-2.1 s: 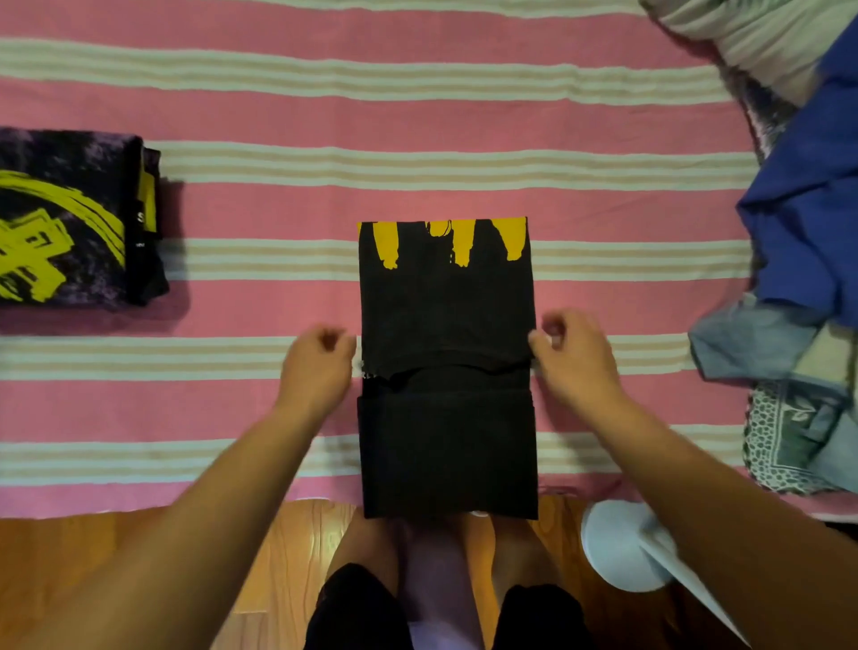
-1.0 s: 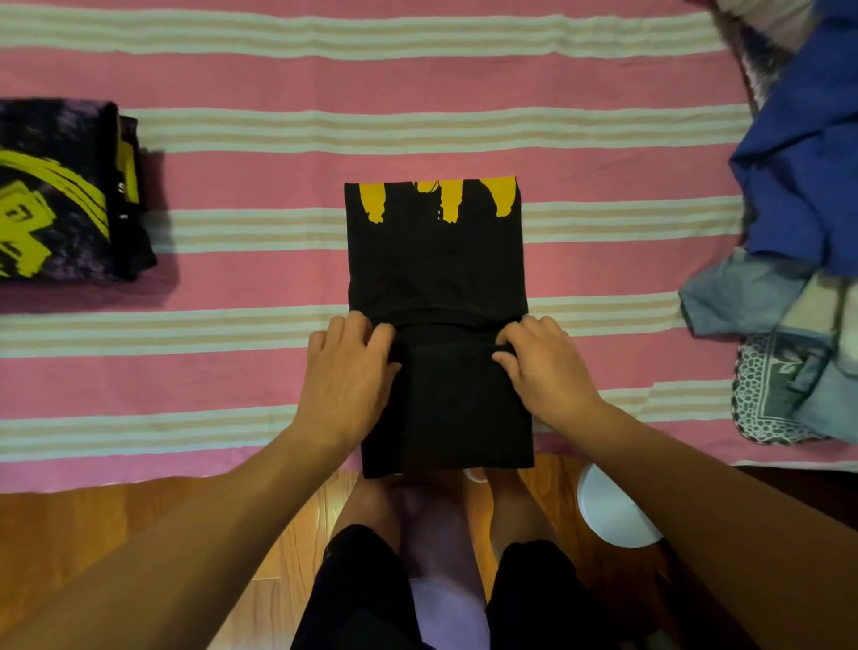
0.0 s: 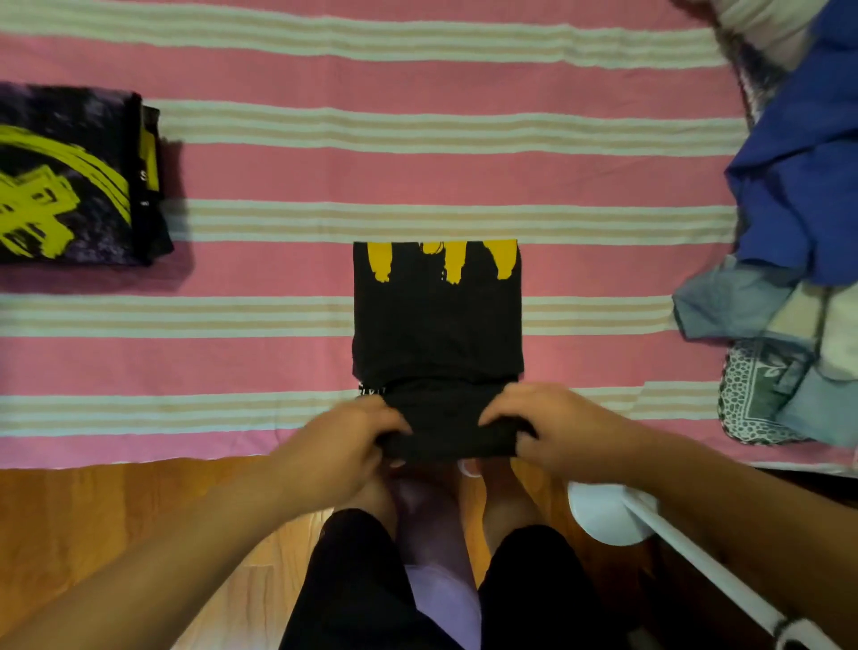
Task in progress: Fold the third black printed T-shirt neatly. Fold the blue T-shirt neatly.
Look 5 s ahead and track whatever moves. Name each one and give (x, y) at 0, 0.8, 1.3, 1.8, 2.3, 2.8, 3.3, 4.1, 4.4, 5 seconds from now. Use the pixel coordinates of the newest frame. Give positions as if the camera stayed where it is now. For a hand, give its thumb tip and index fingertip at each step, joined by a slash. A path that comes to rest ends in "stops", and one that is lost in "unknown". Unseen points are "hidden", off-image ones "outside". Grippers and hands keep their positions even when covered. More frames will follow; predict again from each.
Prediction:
black printed T-shirt: (438, 355) (445, 305) (445, 300) (441, 301) (237, 311) outside (65, 180) stops
blue T-shirt with yellow lettering: (802, 168) (802, 168) (802, 168) (802, 168) (802, 168) (802, 168) (802, 168) (802, 168) (802, 168) outside
left hand: (370, 445)/(417, 431) (402, 272)/(400, 255) (427, 294)/(419, 249) (390, 303)/(391, 315) (132, 353)/(97, 274) outside (28, 159)/outside outside outside outside
right hand: (516, 437)/(478, 424) (505, 243)/(517, 217) (472, 286)/(494, 241) (495, 286)/(512, 283) (301, 294)/(299, 268) (75, 137)/(99, 116) (77, 176)/(91, 114) outside outside outside

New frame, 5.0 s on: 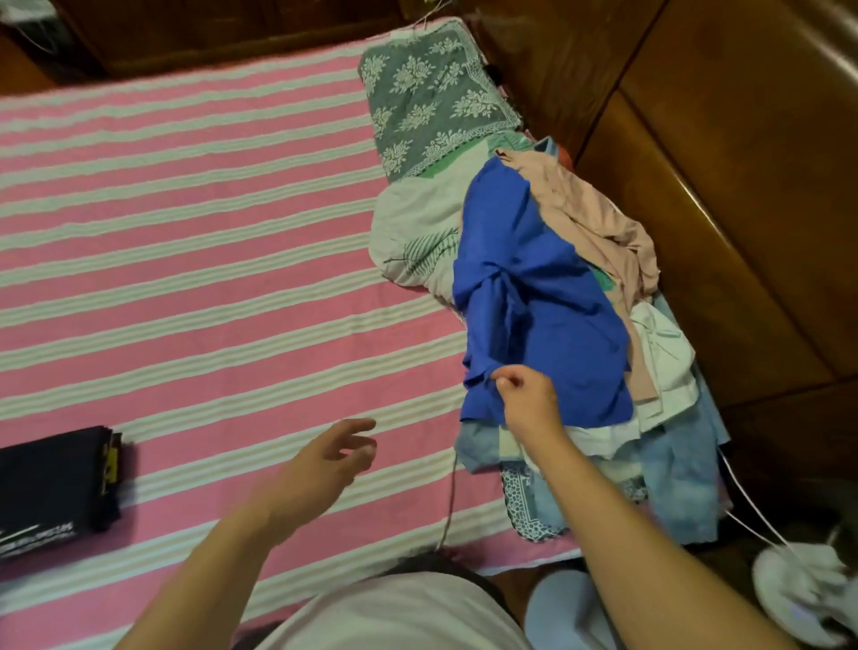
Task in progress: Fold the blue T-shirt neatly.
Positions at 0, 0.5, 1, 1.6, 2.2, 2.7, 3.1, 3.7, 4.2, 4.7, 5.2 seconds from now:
blue T-shirt with yellow lettering: (534, 308) (418, 453) (201, 381) (242, 295) (80, 248) (251, 357) (265, 421) (249, 428) (252, 417) stops
left hand: (370, 445)/(379, 423) (210, 454)/(204, 471) outside outside outside outside (160, 599)/(175, 540) (89, 604)/(84, 594) (56, 567)/(35, 568) (25, 560)/(22, 559) (20, 568)/(32, 553)
right hand: (503, 379)/(491, 380) (255, 436)/(202, 434) outside outside outside (340, 363)/(365, 344) (190, 627)/(181, 539) (112, 587)/(129, 569) (246, 474)/(234, 464) (235, 509)/(180, 518) (263, 518)/(191, 517)

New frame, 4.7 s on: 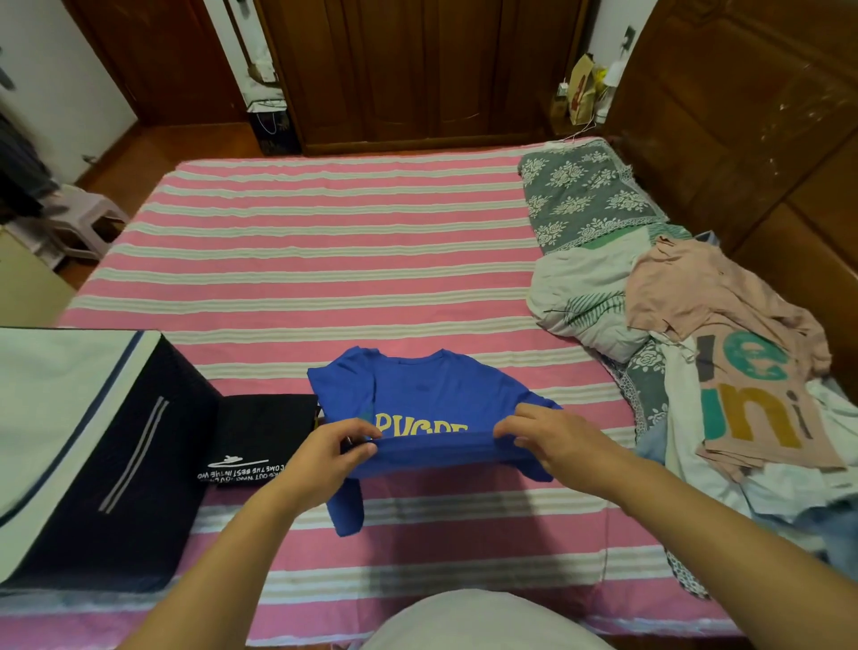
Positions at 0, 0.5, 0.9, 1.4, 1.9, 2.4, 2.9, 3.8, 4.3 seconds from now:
blue T-shirt with yellow lettering: (426, 422) (428, 424) (425, 432) (429, 430) (449, 427) (454, 455) (440, 468) (440, 263) (442, 408)
left hand: (373, 448)/(381, 444) (367, 453)/(393, 439) (354, 494)/(385, 491) (310, 523)/(310, 527) (276, 481)/(285, 500) (260, 554)/(267, 527) (281, 511)/(281, 508) (225, 309)/(227, 300) (325, 542)/(329, 527)
right hand: (530, 444)/(499, 438) (547, 457)/(493, 444) (575, 451)/(562, 457) (621, 404)/(605, 388) (662, 408)/(653, 430) (687, 538)/(687, 511) (614, 501)/(606, 494) (654, 309)/(669, 300) (578, 522)/(574, 518)

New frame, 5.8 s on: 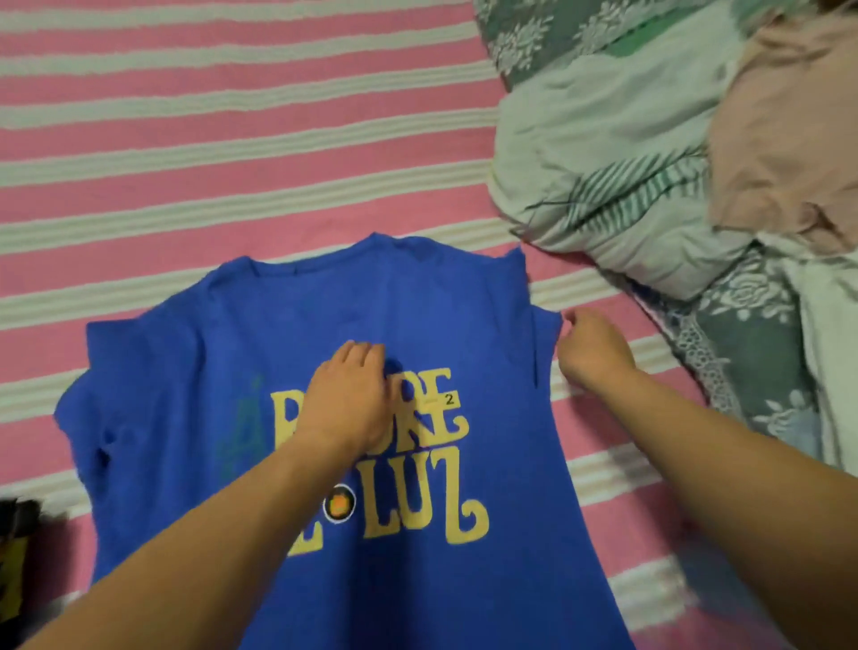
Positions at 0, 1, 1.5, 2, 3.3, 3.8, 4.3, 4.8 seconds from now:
blue T-shirt with yellow lettering: (342, 496) (383, 409) (365, 411) (366, 444) (327, 579) (303, 553) (285, 562) (283, 545)
left hand: (396, 369)/(380, 345) (465, 295)/(448, 260) (497, 302)/(487, 257) (431, 299)/(439, 287) (296, 299)/(292, 289) unknown
right hand: (564, 339)/(563, 325) (562, 300)/(553, 313) (614, 335)/(640, 351) (570, 315)/(568, 286) outside outside outside outside

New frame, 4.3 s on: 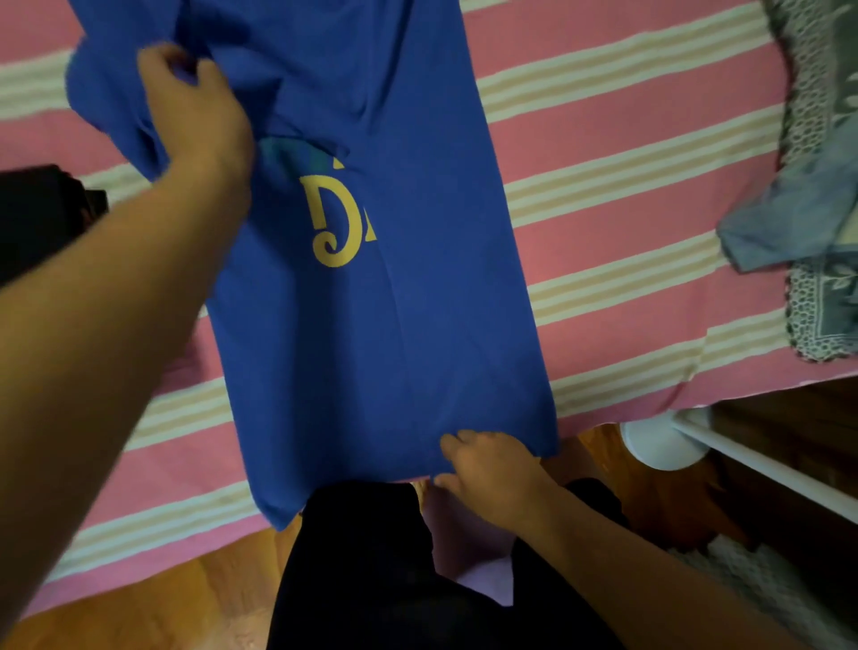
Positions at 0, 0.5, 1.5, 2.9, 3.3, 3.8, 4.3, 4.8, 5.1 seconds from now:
blue T-shirt with yellow lettering: (369, 241) (356, 241) (371, 216) (353, 204) (354, 209) (357, 227) (369, 241) (344, 189) (355, 195)
left hand: (201, 77)/(189, 80) (427, 450)/(425, 478) (231, 11)/(192, 41) (129, 74)/(115, 41) (149, 76)/(125, 49) (155, 76)/(138, 59) (160, 70)/(145, 57) outside outside
right hand: (433, 467)/(451, 448) (535, 414)/(566, 426) outside outside outside (296, 200)/(285, 162) (277, 234)/(281, 187) (428, 49)/(421, 78) (436, 65)/(449, 105)

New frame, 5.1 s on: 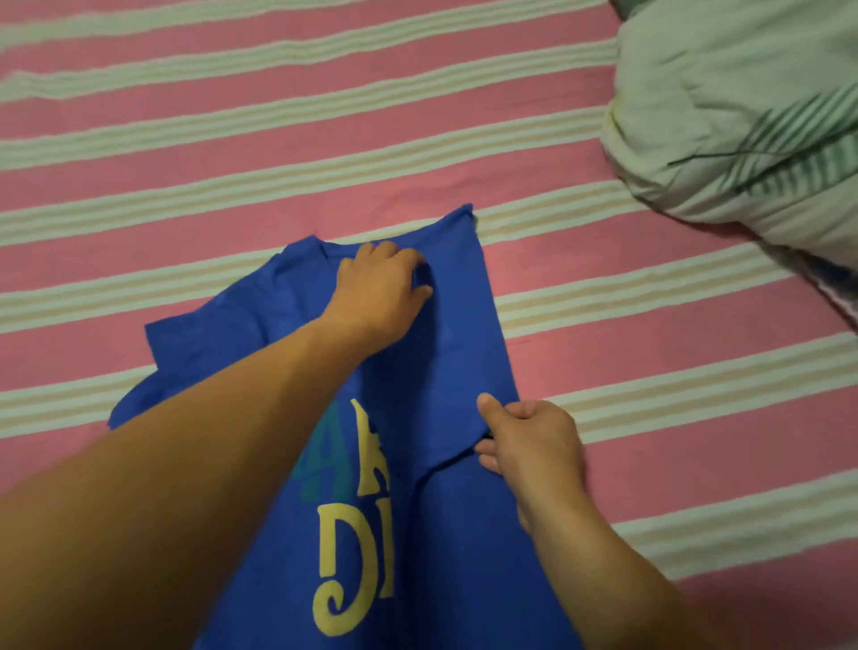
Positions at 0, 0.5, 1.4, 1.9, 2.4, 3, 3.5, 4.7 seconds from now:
blue T-shirt with yellow lettering: (382, 509) (383, 504) (355, 500) (392, 519) (378, 517) (317, 507) (274, 506) (379, 535)
left hand: (421, 281)/(420, 260) (450, 254)/(453, 253) (475, 404)/(452, 342) (149, 416)/(121, 404) (54, 506)/(53, 506) (62, 489)/(78, 488) (47, 498)/(53, 496) (298, 596)/(295, 551)
right hand: (481, 394)/(494, 431) (510, 423)/(512, 436) (448, 310)/(455, 260) (362, 401)/(380, 340) (331, 381)/(350, 332) (83, 406)/(160, 368) (24, 351)/(21, 329) (365, 429)/(364, 422)

